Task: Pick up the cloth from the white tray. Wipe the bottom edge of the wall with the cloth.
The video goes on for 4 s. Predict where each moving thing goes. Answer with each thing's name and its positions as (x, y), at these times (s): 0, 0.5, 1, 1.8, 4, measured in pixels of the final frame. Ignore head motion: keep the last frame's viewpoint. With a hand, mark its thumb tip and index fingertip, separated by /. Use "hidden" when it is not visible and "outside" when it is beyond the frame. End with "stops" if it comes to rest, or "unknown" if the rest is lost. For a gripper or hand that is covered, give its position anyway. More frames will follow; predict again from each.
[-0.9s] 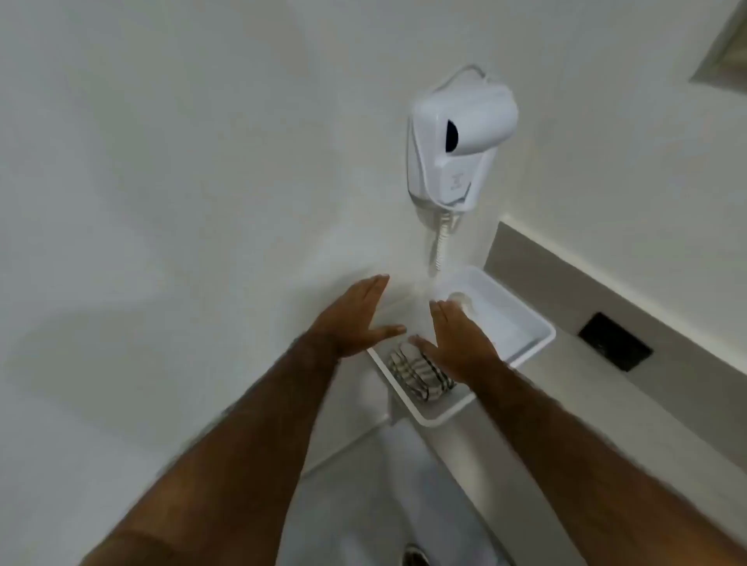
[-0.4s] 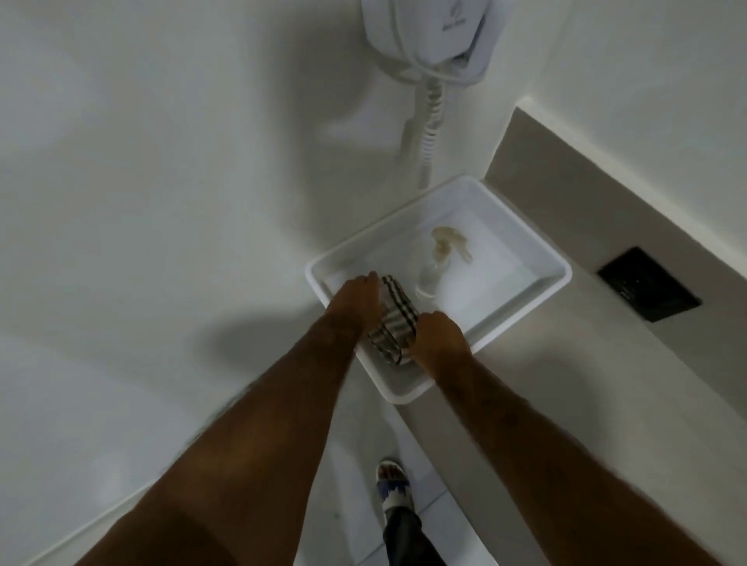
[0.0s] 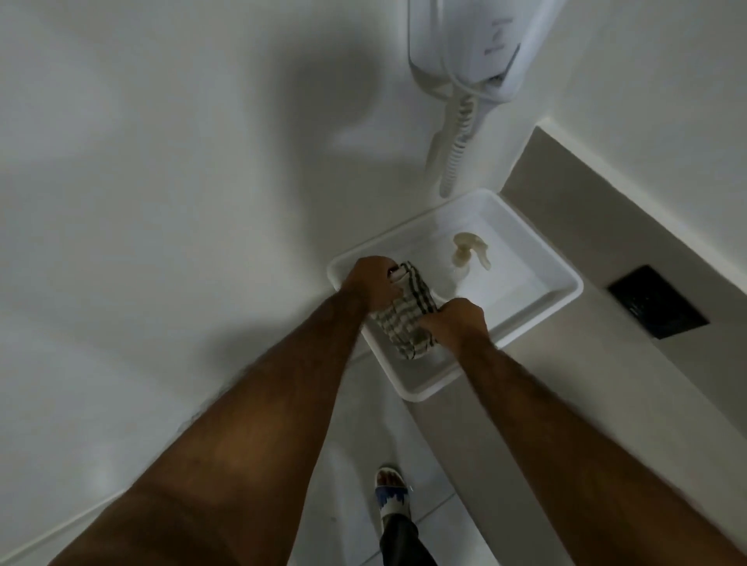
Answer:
folded checkered cloth: (406, 310) (243, 298) (92, 411) (235, 449) (217, 445)
left hand: (401, 291)/(394, 275) (220, 282)/(219, 269) (63, 410)/(68, 391) (235, 456)/(232, 447) (211, 448)/(210, 448)
right hand: (421, 323)/(437, 322) (294, 282)/(307, 267) (128, 379)/(149, 349) (241, 440)/(248, 429) (225, 400)/(221, 388)

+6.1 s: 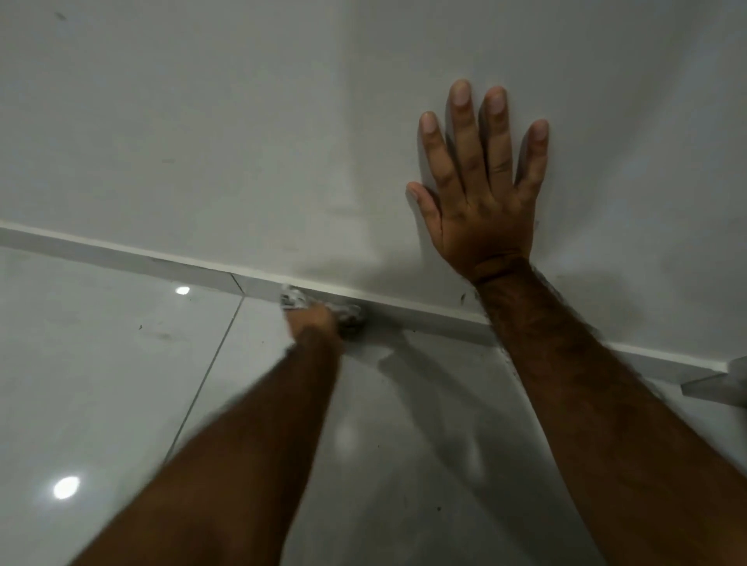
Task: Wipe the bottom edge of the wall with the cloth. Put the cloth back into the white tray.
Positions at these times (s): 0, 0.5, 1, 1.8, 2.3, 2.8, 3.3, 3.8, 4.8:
folded checkered cloth: hidden (318, 307) (411, 331) (401, 332) (349, 296) (360, 176) hidden hidden hidden
right hand: (426, 171)/(451, 112) (426, 171)/(449, 112) (426, 171)/(451, 112) (426, 175)/(445, 112) (395, 287)/(414, 316) (430, 167)/(437, 162) unknown

